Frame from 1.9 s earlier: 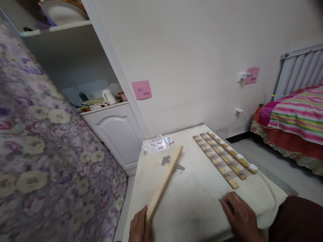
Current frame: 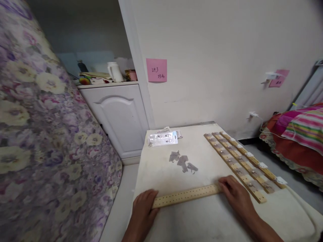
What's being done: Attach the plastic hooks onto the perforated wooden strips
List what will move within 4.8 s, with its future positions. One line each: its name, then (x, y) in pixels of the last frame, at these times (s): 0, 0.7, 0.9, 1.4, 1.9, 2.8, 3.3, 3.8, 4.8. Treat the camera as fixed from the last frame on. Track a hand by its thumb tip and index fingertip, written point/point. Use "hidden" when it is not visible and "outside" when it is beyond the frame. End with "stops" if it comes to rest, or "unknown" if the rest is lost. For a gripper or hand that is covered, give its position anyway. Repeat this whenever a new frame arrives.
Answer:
clear square plastic hook: (192, 167) (192, 168) (194, 167) (195, 165) (172, 183) (141, 211) stops
left hand: (154, 208)/(158, 193) (152, 204)/(152, 193) (152, 199)/(150, 190) (150, 197)/(150, 190) (138, 200)/(140, 196) (139, 221)/(139, 218) (139, 219)/(141, 219) (138, 220)/(138, 215) (139, 218)/(140, 210)
right hand: (221, 185)/(219, 185) (200, 169)/(199, 171) (202, 168)/(201, 170) (202, 167)/(203, 168) (173, 175)/(176, 177) (142, 198)/(142, 200) (141, 205)/(140, 202) (142, 208)/(140, 202) (141, 210)/(141, 201)

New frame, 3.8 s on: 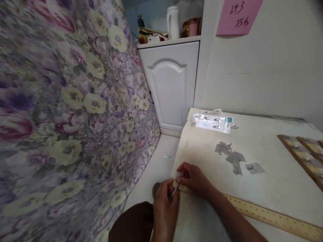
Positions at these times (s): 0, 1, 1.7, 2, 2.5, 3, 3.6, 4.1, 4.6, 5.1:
perforated wooden strip: (238, 206) (240, 206) (242, 206) (241, 206) (241, 206) (242, 206) (240, 204) (243, 206) (248, 208) (252, 210)
clear square plastic hook: (237, 168) (237, 168) (237, 168) (237, 168) (237, 168) (237, 168) (237, 168) (238, 163) (242, 170) (205, 184)
left hand: (176, 190)/(175, 185) (177, 189)/(178, 181) (177, 189)/(177, 182) (178, 190)/(176, 177) (178, 190)/(177, 178) (178, 189)/(176, 178) (178, 188)/(170, 178) unknown
right hand: (179, 181)/(178, 174) (179, 181)/(179, 173) (178, 181)/(177, 170) (182, 174)/(179, 170) (179, 179)/(178, 171) (178, 180)/(178, 170) (225, 170)/(224, 173) (240, 167)/(242, 171) (242, 171)/(242, 175) (207, 192)/(212, 195)

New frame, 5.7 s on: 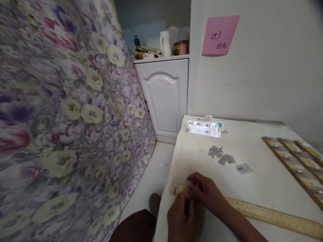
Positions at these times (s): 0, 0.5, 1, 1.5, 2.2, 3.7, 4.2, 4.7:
left hand: (191, 201)/(194, 203) (189, 203)/(192, 203) (188, 201)/(190, 206) (187, 201)/(191, 206) (187, 201)/(190, 206) (185, 200)/(189, 205) (185, 200)/(188, 205) (186, 201)/(188, 210)
right hand: (193, 187)/(189, 182) (191, 184)/(189, 184) (191, 182)/(191, 184) (191, 183)/(190, 183) (190, 187)/(190, 183) (190, 191)/(189, 183) (190, 190)/(186, 175) (223, 198)/(221, 190)

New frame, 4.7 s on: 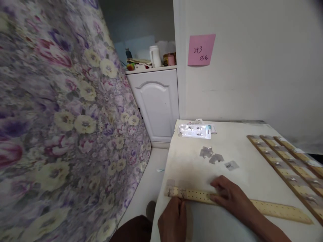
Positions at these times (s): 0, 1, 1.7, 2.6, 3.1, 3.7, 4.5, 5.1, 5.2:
perforated wooden strip: (230, 201) (235, 198) (230, 193) (230, 193) (220, 190) stops
clear square plastic hook: (181, 190) (193, 167) stops
clear square plastic hook: (231, 165) (231, 165) (229, 160) (215, 164) (203, 171) (203, 173) stops
right hand: (213, 195)/(212, 187) (235, 201)/(231, 193) (234, 160)/(236, 161) (218, 161)/(216, 160) (204, 169)/(203, 168) (205, 171)/(202, 169) stops

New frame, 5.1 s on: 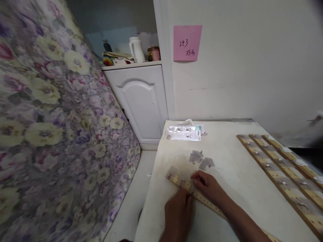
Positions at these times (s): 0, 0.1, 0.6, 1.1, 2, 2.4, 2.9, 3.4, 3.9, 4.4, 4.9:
perforated wooden strip: (211, 206) (211, 206) (211, 206) (211, 206) (213, 207) (214, 206) (213, 206) (221, 208) (218, 208) stops
clear square plastic hook: (192, 186) (192, 186) (193, 188) (193, 188) (195, 189) (198, 189) (198, 189) (204, 201) (199, 203) (198, 201) (201, 197)
right hand: (195, 182)/(193, 182) (194, 183)/(193, 182) (195, 187)/(193, 181) (194, 187)/(192, 180) (194, 188)/(191, 178) (194, 187)/(192, 178) (200, 183)/(201, 179) (210, 195)/(207, 187) (200, 186)/(197, 177) (196, 186)/(195, 179) (196, 185)/(196, 179)

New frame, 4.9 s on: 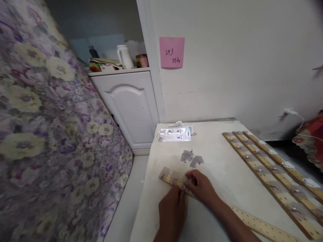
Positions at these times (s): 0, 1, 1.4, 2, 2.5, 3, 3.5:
perforated wooden strip: (208, 200) (211, 202) (216, 204) (202, 195) (197, 196) (191, 192) (189, 190)
clear square plastic hook: (184, 184) (185, 193) (174, 193) (174, 193) (174, 193) (164, 176) (165, 173)
left hand: (181, 192)/(182, 198) (178, 195)/(182, 198) (177, 198)/(179, 206) (178, 199)/(179, 206) (179, 199)/(181, 205) (171, 187)/(170, 177) (172, 187)/(174, 178)
right hand: (188, 183)/(187, 177) (191, 183)/(190, 177) (219, 211)/(215, 199) (202, 199)/(203, 194) (203, 175)/(202, 177) (182, 170)/(180, 168) (183, 170)/(181, 170)

